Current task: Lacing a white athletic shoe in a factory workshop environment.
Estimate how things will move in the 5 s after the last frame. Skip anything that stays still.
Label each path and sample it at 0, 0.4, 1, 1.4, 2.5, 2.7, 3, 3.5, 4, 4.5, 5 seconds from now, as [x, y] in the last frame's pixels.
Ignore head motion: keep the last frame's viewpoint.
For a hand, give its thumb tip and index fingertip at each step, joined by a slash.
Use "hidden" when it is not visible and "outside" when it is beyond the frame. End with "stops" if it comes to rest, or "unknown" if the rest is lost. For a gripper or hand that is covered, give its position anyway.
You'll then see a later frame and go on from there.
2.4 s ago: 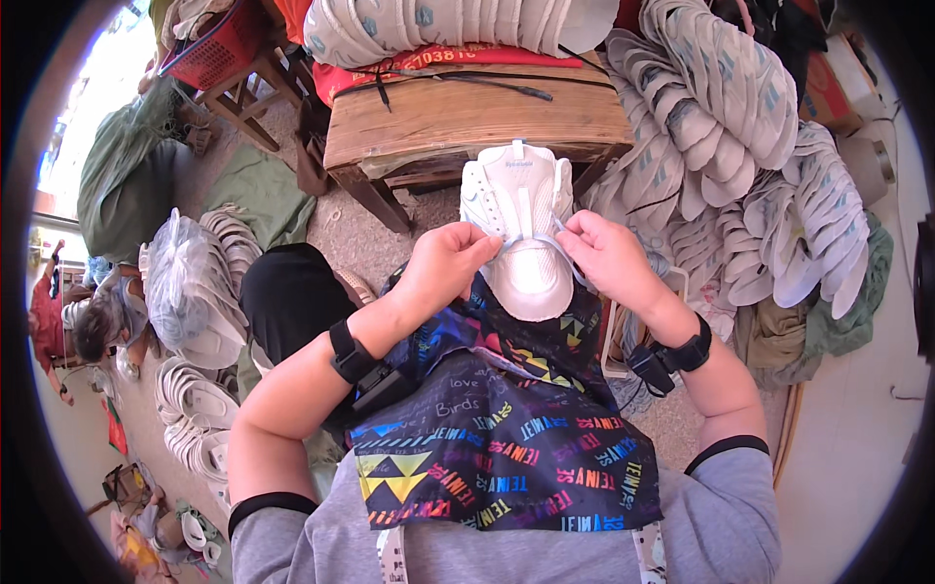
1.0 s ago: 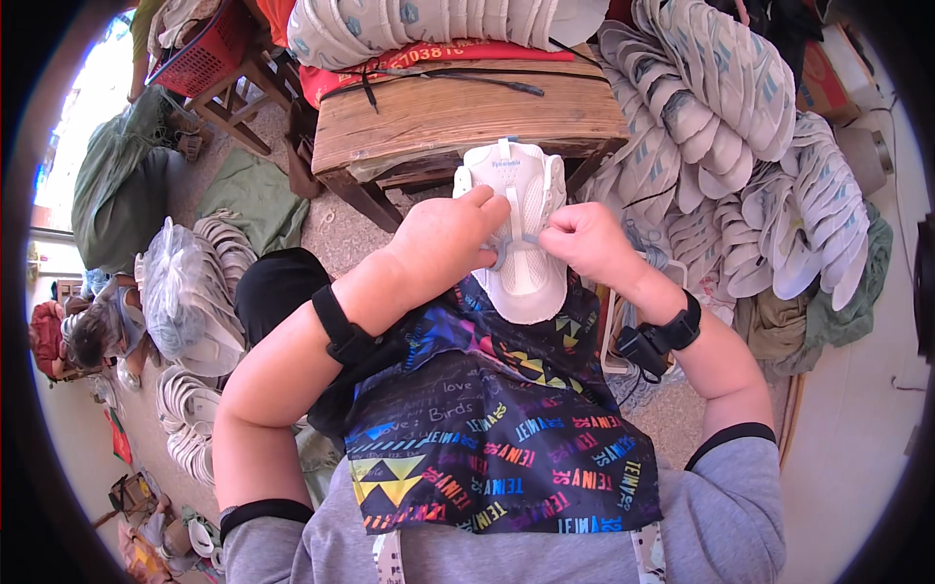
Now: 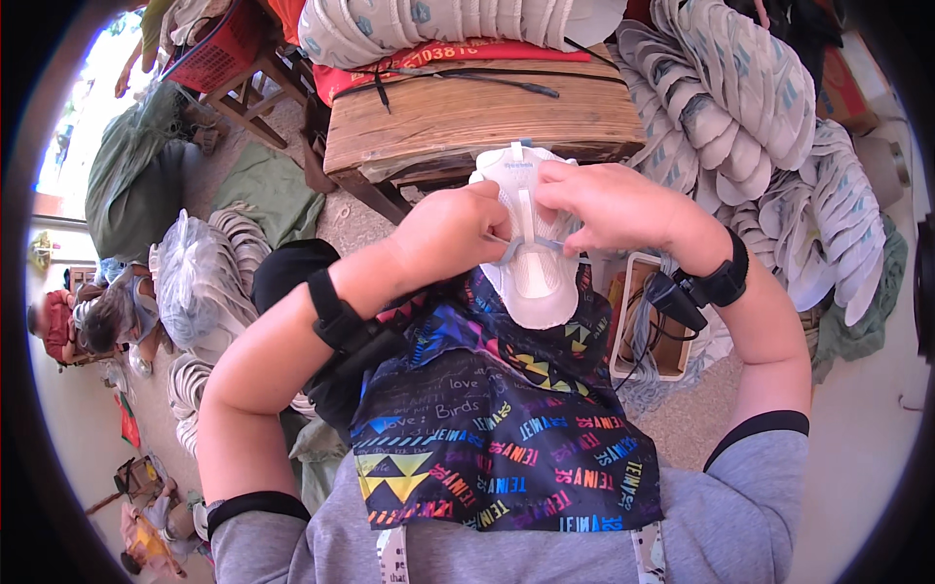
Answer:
light blue shoelace: [530, 244] [528, 239] [527, 234] [546, 232] [530, 206] [532, 203] [505, 215] [628, 198] [499, 222] [505, 226] [497, 230]
left hand: [498, 250]/[494, 235] [500, 242]/[490, 237] [510, 213]/[498, 214] [536, 228]/[537, 224] [524, 175]/[522, 182] [521, 176]/[521, 185] [480, 148]/[493, 160] [571, 250]/[592, 288] [472, 249]/[459, 239] [466, 236]/[454, 246] [465, 245]/[485, 247]
right hand: [573, 250]/[563, 216] [565, 248]/[566, 217] [563, 254]/[565, 222] [563, 258]/[575, 231] [542, 187]/[540, 183] [527, 207]/[522, 193] [542, 200]/[526, 182] unknown

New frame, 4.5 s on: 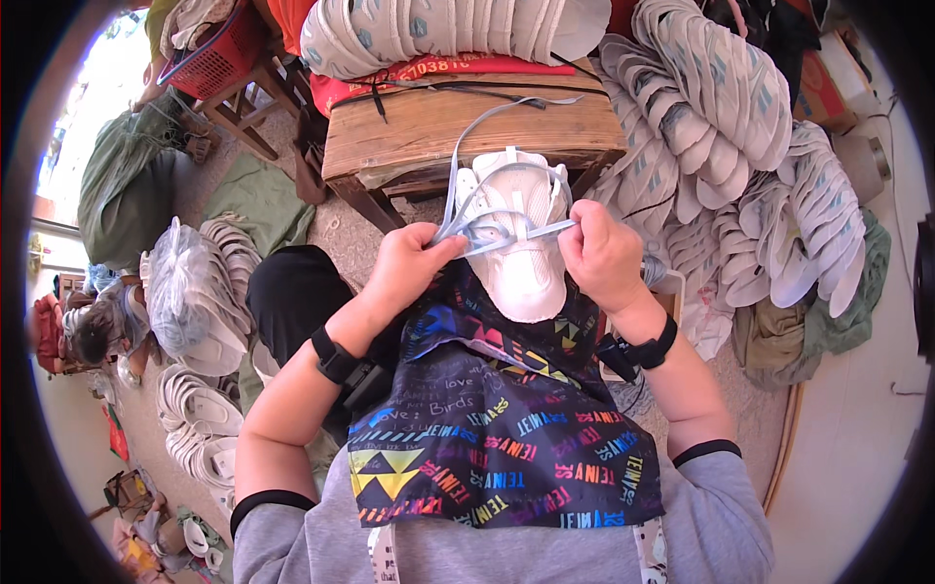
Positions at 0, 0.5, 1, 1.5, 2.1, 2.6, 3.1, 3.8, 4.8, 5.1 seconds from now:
light blue shoelace: [497, 231] [490, 233] [484, 201] [484, 155] [524, 239] [516, 239] [521, 242] stops
left hand: [459, 241]/[446, 252] [460, 248]/[478, 250] [403, 15]/[382, 57] outside [131, 269]/[127, 262] [391, 200]/[404, 202] [483, 245]/[479, 259] [476, 236]/[479, 208] [495, 238]/[481, 228] [498, 231]/[485, 227]
right hand: [577, 223]/[577, 214] [590, 263]/[593, 250] [540, 322]/[526, 299] [502, 215]/[500, 188] [781, 208]/[783, 203] [671, 205]/[664, 196] [560, 233]/[559, 241] [557, 243]/[566, 240] [545, 231]/[546, 218] [537, 228]/[543, 228]

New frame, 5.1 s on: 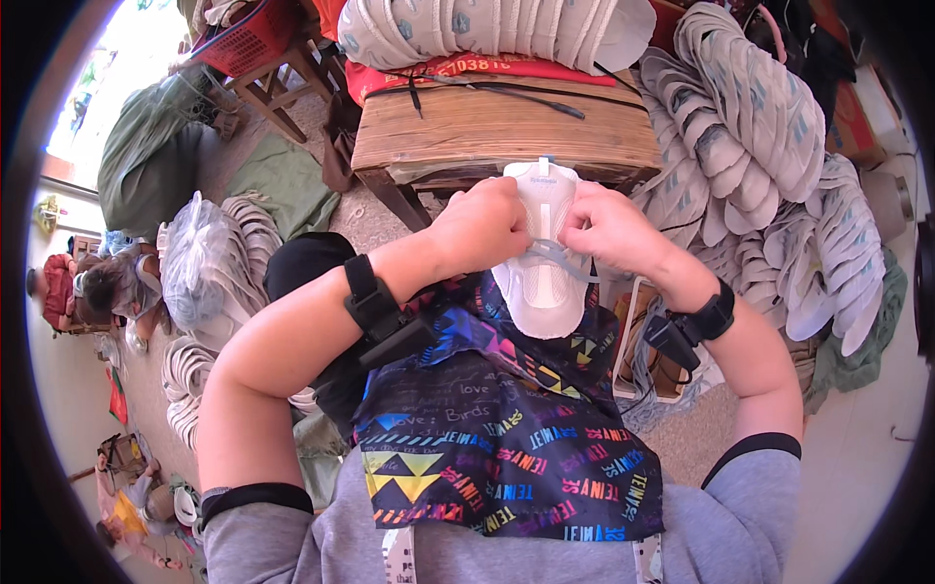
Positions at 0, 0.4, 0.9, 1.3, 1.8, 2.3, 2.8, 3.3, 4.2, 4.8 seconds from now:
light blue shoelace: [548, 254] [540, 243] [535, 241] [531, 234] [651, 191] [531, 230] [530, 228] [530, 230] [551, 176] [543, 231]
left hand: [525, 238]/[512, 234] [532, 215]/[520, 217] [549, 172]/[537, 171] [540, 152]/[548, 151] [585, 213]/[580, 261] [511, 260]/[500, 236] [506, 236]/[504, 234] [482, 207]/[488, 246] [532, 24]/[577, 108] [253, 179]/[255, 182]
right hand: [564, 239]/[570, 240] [557, 218]/[561, 223] [573, 189]/[570, 189] [567, 162]/[552, 163] unknown

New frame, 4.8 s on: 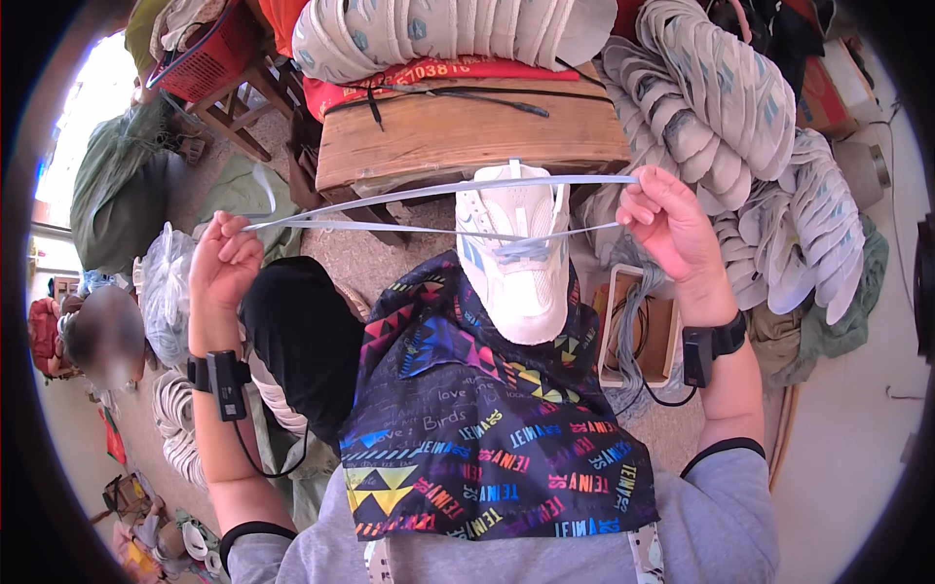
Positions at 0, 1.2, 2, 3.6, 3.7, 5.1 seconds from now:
light blue shoelace: [514, 238] [514, 248] [519, 249] [513, 251] [512, 251] [596, 182]
left hand: [222, 209]/[224, 212] [467, 208]/[476, 192] [484, 241]/[484, 230] [467, 251]/[478, 231] [467, 256]/[474, 236] [571, 196]/[569, 235]
right hand: [650, 176]/[639, 184] [559, 236]/[558, 236] [568, 225]/[562, 218] [533, 211]/[531, 214] [534, 211]/[533, 216] [813, 9]/outside

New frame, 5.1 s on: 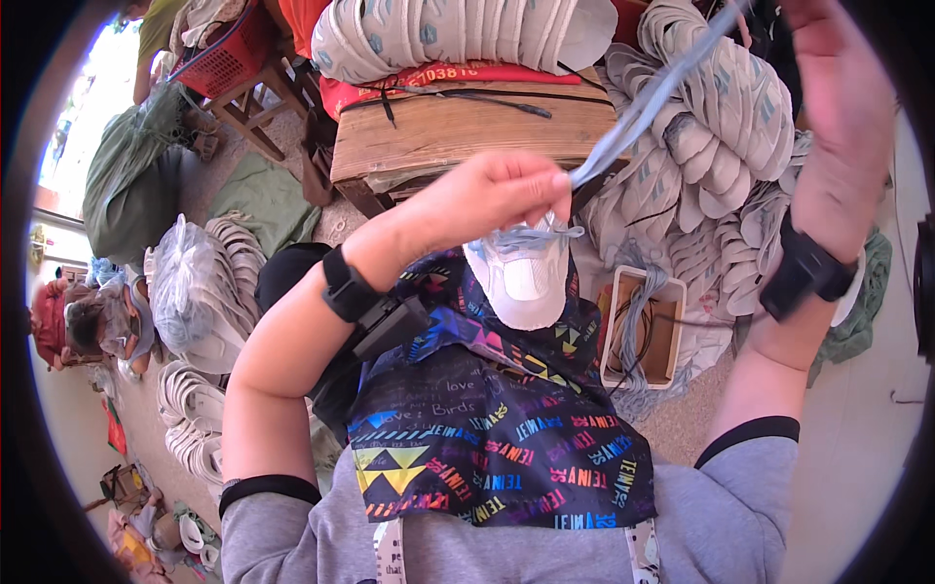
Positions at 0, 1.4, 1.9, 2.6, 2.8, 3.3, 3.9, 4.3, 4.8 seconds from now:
light blue shoelace: [592, 168] [513, 176] [521, 209] [521, 230] [517, 234] stops
left hand: [569, 183]/[569, 222] [384, 20]/[450, 69] [359, 98]/[386, 95] [210, 208]/[216, 202] [377, 188]/[391, 188] [480, 226]/[484, 249] [481, 226]/[468, 239] [473, 232]/[483, 211] [485, 227]/[481, 222]
right hand: [790, 0]/outside [560, 241]/[566, 238] [630, 115]/[608, 115] [766, 229]/[763, 221] [634, 204]/[623, 202] [560, 223]/[567, 227] [569, 219]/[560, 203] [561, 230]/[560, 214] [534, 195]/[541, 203]

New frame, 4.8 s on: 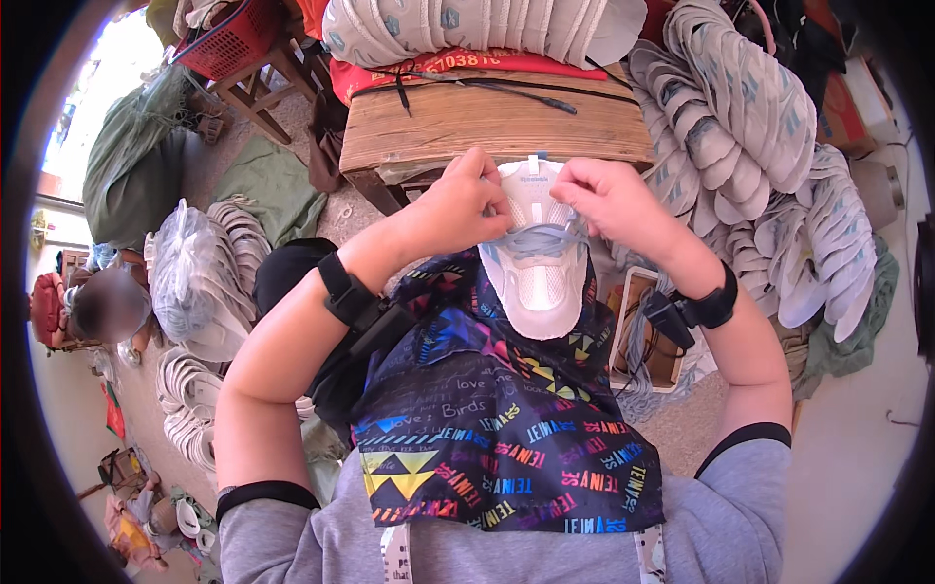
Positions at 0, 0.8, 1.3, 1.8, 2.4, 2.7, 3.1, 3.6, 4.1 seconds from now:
light blue shoelace: [538, 239] [521, 237] [519, 240] [520, 239] [513, 237] [538, 238] [548, 243] [539, 241] [540, 240]
left hand: [504, 225]/[500, 219] [418, 145]/[429, 169] [415, 168]/[431, 182] [465, 203]/[477, 183] [481, 209]/[481, 203] [505, 219]/[500, 212] [528, 218]/[522, 201] [513, 216]/[514, 206] [515, 218]/[515, 209]
right hand: [558, 195]/[564, 204] [561, 211]/[559, 202] [566, 216]/[564, 203] [561, 201]/[560, 182] [531, 207]/[525, 189] [529, 178]/[532, 166] [531, 179]/[534, 170] [563, 221]/[567, 211] [568, 219]/[574, 212]

